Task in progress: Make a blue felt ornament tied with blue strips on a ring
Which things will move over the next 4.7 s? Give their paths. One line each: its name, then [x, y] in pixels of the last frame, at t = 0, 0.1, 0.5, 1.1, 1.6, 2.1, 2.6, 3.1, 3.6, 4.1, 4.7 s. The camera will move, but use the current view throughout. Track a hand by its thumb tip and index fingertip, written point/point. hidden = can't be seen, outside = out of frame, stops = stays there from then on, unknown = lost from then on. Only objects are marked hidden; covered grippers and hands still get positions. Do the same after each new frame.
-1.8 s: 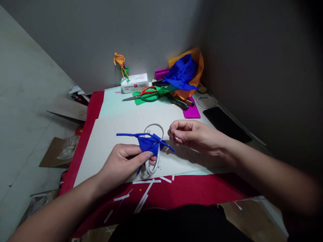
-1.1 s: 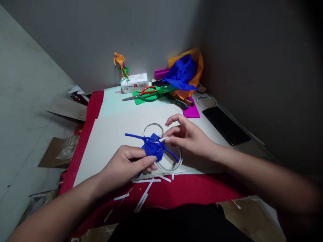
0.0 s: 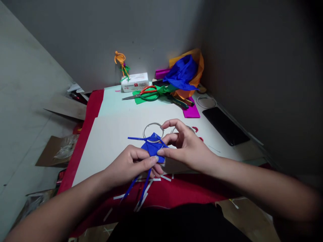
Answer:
blue wrapped wire figure: [154, 149] [156, 148] [156, 145] [158, 144] [152, 138] [148, 136] [148, 135] [149, 135] [153, 138] [152, 139] [154, 144]
short white tape strip: hidden hidden hidden hidden [154, 135] [147, 140] [148, 139] [151, 139] [154, 143] [153, 149] [158, 153]
left hand: [161, 159]/[164, 170] [159, 157]/[166, 170] [157, 152]/[168, 168] [159, 157]/[163, 164] [154, 149]/[158, 161] [153, 147]/[157, 159] [152, 145]/[157, 152] [153, 146]/[155, 159] [156, 149]/[160, 161] [157, 152]/[156, 168] [156, 153]/[156, 173]
right hand: [159, 154]/[164, 131] [159, 154]/[165, 131] [161, 150]/[168, 129] [164, 147]/[169, 128] [174, 161]/[158, 131] [166, 175]/[151, 140] [162, 169]/[152, 139] [162, 152]/[156, 140] [172, 142]/[172, 137] [159, 144]/[158, 146] [175, 121]/[174, 130]

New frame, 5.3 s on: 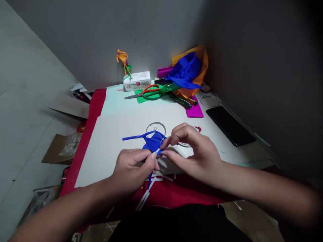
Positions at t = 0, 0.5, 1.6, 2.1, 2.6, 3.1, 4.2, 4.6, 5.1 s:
blue wrapped wire figure: [154, 143] [157, 144] [157, 150] [159, 151] [159, 144] [160, 144] [154, 144] stops
left hand: [155, 155]/[157, 171] [155, 158]/[160, 169] [157, 162]/[160, 171] [159, 164]/[161, 173] [161, 160]/[162, 175] [160, 158]/[162, 176] [155, 158]/[158, 171] [155, 159]/[153, 173] [156, 159]/[159, 171]
right hand: [169, 151]/[173, 147] [173, 155]/[179, 163] [169, 155]/[178, 158] [162, 160]/[166, 132] [165, 147]/[172, 131] [162, 154]/[172, 132] [163, 157]/[159, 154] stops

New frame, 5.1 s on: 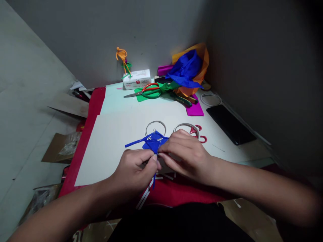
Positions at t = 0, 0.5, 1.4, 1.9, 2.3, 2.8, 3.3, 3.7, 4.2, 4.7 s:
left hand: [156, 157]/[159, 169] [155, 158]/[159, 171] [156, 157]/[161, 171] [160, 161]/[161, 168] [160, 156]/[161, 166] [157, 154]/[165, 167] [157, 154]/[162, 167] [159, 154]/[165, 164] [157, 156]/[162, 167] [158, 157]/[160, 168]
right hand: [163, 156]/[160, 154] [165, 156]/[160, 155] [163, 152]/[168, 129] [164, 148]/[164, 132] [162, 150]/[159, 139] [164, 143]/[159, 134] [163, 156]/[159, 153] stops

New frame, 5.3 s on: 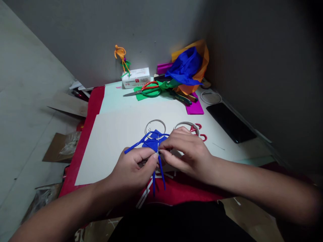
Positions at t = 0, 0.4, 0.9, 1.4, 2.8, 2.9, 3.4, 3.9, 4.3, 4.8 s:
left hand: [157, 155]/[153, 170] [158, 155]/[160, 167] [158, 156]/[159, 169] [158, 155]/[161, 167] [158, 156]/[160, 167] [158, 156]/[160, 167] [157, 158]/[160, 168] [158, 156]/[161, 167] [158, 156]/[160, 166] [158, 155]/[157, 166]

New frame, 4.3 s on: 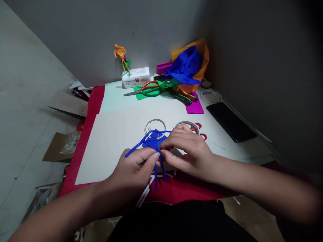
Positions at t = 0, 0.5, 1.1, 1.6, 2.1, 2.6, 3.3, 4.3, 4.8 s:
blue wrapped wire figure: [154, 143] [153, 143] [153, 141] [153, 140] [157, 143] [159, 146] [169, 161] [161, 160] [161, 158]
short white tape strip: [159, 149] [159, 149] [179, 129] [179, 184] stops
left hand: [158, 156]/[160, 165] [158, 155]/[157, 166] [155, 154]/[158, 167] [153, 153]/[157, 168] [155, 159]/[160, 168] [156, 161]/[162, 167] [141, 183]/[168, 168] [162, 159]/[162, 178] [165, 155]/[163, 174]
right hand: [165, 152]/[163, 153] [165, 151]/[162, 152] [181, 131]/[185, 137] [173, 140]/[164, 119] [166, 148]/[160, 130] [166, 145]/[165, 139] [170, 158]/[168, 154] [161, 154]/[156, 151] [162, 152]/[156, 148]

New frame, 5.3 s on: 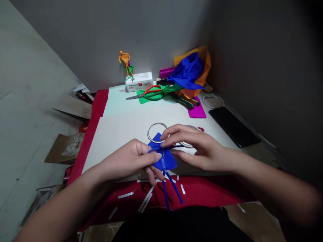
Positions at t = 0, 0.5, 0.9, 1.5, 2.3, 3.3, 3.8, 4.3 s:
blue wrapped wire figure: [163, 158] [163, 164] [162, 164] [162, 144] [158, 138] [162, 144] [162, 143] [163, 146]
left hand: [164, 156]/[163, 175] [165, 161]/[166, 183] [161, 164]/[167, 181] [152, 169]/[164, 160] [162, 148]/[166, 158] [163, 153]/[166, 165] [163, 152]/[166, 164] [169, 158]/[168, 169]
right hand: [179, 154]/[164, 148] [176, 163]/[166, 168] [170, 164]/[166, 165] [171, 143]/[172, 146] [165, 143]/[166, 126] [170, 148]/[166, 130] [169, 144]/[171, 132] [167, 148]/[165, 129]

